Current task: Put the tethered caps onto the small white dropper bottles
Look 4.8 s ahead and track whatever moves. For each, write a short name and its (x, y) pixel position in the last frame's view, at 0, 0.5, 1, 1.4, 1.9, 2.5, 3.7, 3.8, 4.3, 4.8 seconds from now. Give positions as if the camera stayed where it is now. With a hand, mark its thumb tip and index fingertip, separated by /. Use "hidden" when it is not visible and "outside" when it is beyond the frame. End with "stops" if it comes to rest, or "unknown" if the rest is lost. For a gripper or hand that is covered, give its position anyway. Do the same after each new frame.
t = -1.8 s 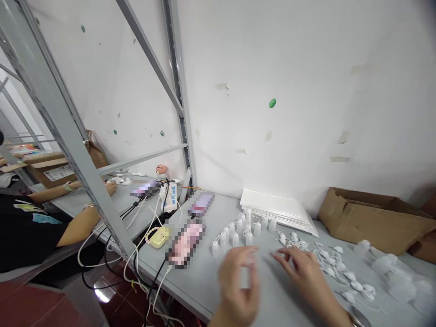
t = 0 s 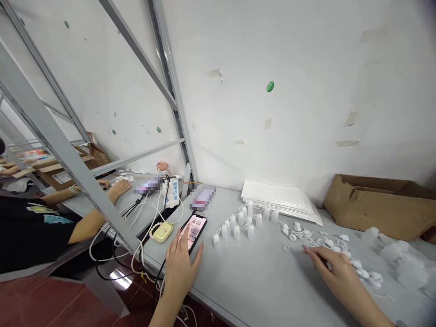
left hand: (199, 245)/(190, 226) (188, 246)/(178, 228) (201, 244)/(196, 227) (193, 243)/(186, 225) (200, 246)/(194, 224) (199, 245)/(194, 225) (188, 242)/(180, 223) (188, 242)/(180, 223) (257, 252)/(258, 233) (297, 232)/(295, 229)
right hand: (307, 251)/(305, 258) (305, 251)/(305, 258) (304, 251)/(304, 260) (304, 251)/(303, 259) (304, 251)/(303, 260) (304, 253)/(302, 261) (303, 254)/(302, 262) (303, 254)/(302, 262) (300, 252)/(299, 264) outside

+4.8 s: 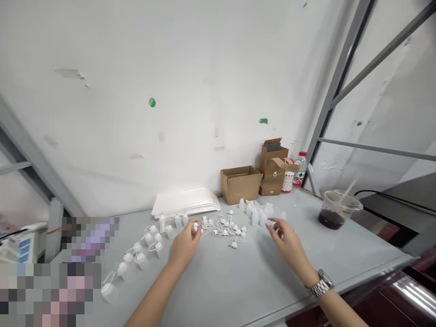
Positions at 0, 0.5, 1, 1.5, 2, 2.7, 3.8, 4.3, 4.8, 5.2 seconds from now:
small translucent white dropper bottle: hidden (281, 222) (227, 215) (210, 229) (206, 235) (206, 233) stops
white tethered cap: hidden hidden (195, 237) (196, 225) (202, 229) stops
left hand: (200, 226)/(201, 223) (197, 230)/(191, 238) (194, 239)/(194, 241) (197, 222)/(199, 223) (201, 225)/(202, 225) (205, 227)/(210, 223) (206, 228)/(211, 223) (204, 224)/(212, 227) (202, 223)/(213, 225) (203, 225)/(209, 223)
right hand: (267, 225)/(267, 221) (274, 220)/(277, 220) (225, 215)/(228, 214) (208, 232)/(210, 229) (204, 241)/(204, 240) (205, 234)/(206, 238) (204, 235)/(205, 240) (208, 229)/(206, 241) (209, 230)/(206, 244) (206, 234)/(209, 241)

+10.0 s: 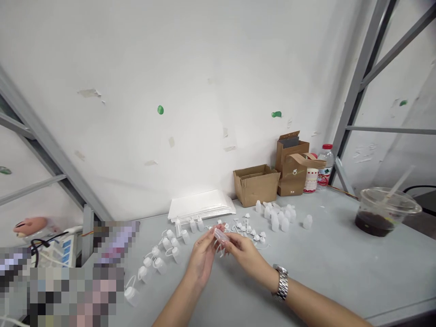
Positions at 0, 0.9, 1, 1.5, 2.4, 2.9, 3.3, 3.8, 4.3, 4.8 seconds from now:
right hand: (221, 239)/(219, 248) (221, 238)/(223, 250) (220, 239)/(222, 250) (221, 239)/(224, 252) (222, 239)/(223, 252) (225, 235)/(217, 245) (220, 242)/(220, 237) (223, 249)/(222, 248) (220, 243)/(221, 250) (225, 246)/(221, 244)

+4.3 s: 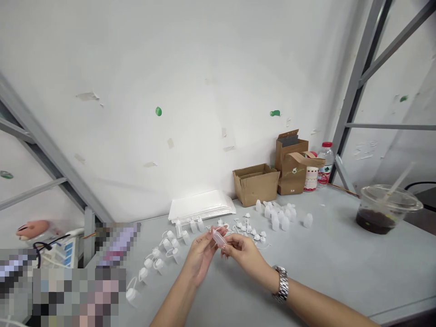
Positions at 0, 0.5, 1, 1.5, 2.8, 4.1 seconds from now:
small translucent white dropper bottle: (219, 240) (225, 243) (221, 242) (220, 242) (236, 213) (230, 226)
left hand: (213, 228)/(221, 229) (218, 231)/(223, 227) (216, 232)/(221, 230) (214, 229)/(221, 225) (219, 235)/(216, 229) (202, 222)/(199, 219)
right hand: (219, 244)/(221, 250) (225, 247)/(222, 245) (221, 242)/(226, 252) (219, 243)/(220, 248) (239, 215)/(236, 222) (233, 232)/(229, 226)

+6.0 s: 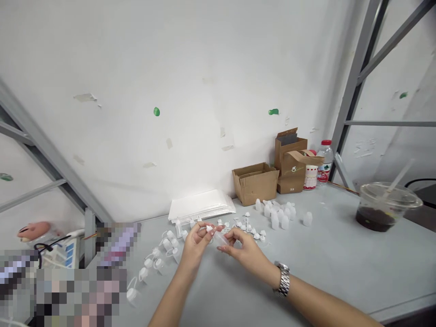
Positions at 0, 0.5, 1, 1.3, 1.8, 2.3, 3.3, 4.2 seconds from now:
left hand: (214, 229)/(213, 227) (216, 232)/(213, 233) (214, 228)/(217, 225) (212, 227)/(216, 226) (213, 229)/(217, 225) (216, 230)/(217, 227) (215, 228)/(221, 228) (198, 223)/(202, 216)
right hand: (219, 247)/(226, 246) (218, 248)/(223, 250) (221, 247)/(225, 246) (217, 244)/(222, 247) (219, 247)/(224, 249) (223, 240)/(224, 245) (221, 238)/(223, 252) (222, 244)/(226, 244)

